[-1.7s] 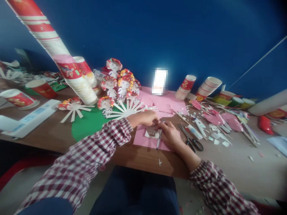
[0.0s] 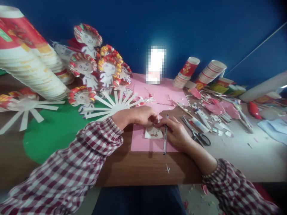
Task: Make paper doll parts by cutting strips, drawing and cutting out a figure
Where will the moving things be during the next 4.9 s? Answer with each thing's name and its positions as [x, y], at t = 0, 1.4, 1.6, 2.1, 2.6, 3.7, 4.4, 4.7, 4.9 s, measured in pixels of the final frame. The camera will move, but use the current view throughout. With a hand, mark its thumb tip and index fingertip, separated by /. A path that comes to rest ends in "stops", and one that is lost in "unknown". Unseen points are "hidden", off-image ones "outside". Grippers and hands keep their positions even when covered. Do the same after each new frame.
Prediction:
black and clear pen: [166, 134] [171, 123] [171, 123] [172, 123] [173, 123] [174, 122] [174, 125] [173, 123] [173, 123]
right hand: [162, 128]/[157, 126] [155, 126]/[156, 128] stops

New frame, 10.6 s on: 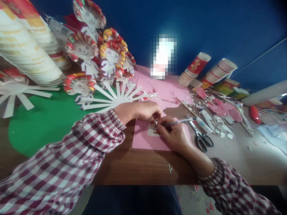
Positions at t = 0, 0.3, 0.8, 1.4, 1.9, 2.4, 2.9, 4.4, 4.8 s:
black and clear pen: [177, 122] [177, 123] [177, 123] [180, 122] [173, 122] [165, 126] [165, 124] [163, 127] [162, 126]
left hand: [152, 123]/[157, 124] [152, 123]/[157, 124] [152, 122]/[156, 124] [152, 123]/[157, 125] [155, 125]/[161, 123] [155, 125]/[160, 122] [159, 120]/[160, 121] [163, 144]/[160, 130] [161, 144]/[159, 128]
right hand: [157, 125]/[157, 125] [157, 126]/[156, 126] [157, 126]/[156, 125] [159, 124]/[160, 125] [167, 131]/[158, 128] [168, 135]/[168, 139] [166, 133]/[165, 135] [166, 133]/[161, 133] [165, 133]/[161, 132]

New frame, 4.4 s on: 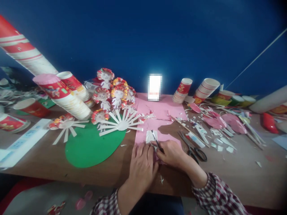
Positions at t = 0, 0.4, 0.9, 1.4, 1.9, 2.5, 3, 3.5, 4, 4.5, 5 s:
black and clear pen: [157, 143] [157, 142] [157, 142] [160, 141] [171, 128] [158, 131] [158, 130] [158, 130] [159, 129] stops
right hand: [159, 149]/[157, 148] [158, 149]/[157, 148] [158, 148]/[157, 148] [160, 147]/[155, 146] [158, 133]/[158, 135] [149, 136]/[150, 139] [149, 138]/[149, 140] [149, 138]/[149, 140] [150, 137]/[151, 139] [150, 136]/[151, 137] [150, 134]/[151, 136]

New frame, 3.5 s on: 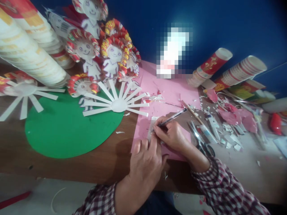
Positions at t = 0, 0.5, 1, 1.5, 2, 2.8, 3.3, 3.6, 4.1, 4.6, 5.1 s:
black and clear pen: [170, 119] [171, 118] [172, 117] [172, 115] [173, 115] stops
right hand: [156, 127]/[156, 130] [157, 126]/[158, 128] [157, 124]/[158, 127] [158, 123]/[159, 126] [159, 121]/[159, 124] stops

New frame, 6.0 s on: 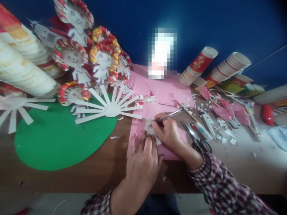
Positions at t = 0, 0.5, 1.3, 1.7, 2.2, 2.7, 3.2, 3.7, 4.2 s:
black and clear pen: [168, 116] [168, 116] [166, 118] [165, 119] stops
right hand: [153, 122]/[154, 124] [153, 123]/[153, 125] [152, 125]/[153, 128] [152, 126]/[152, 130] stops

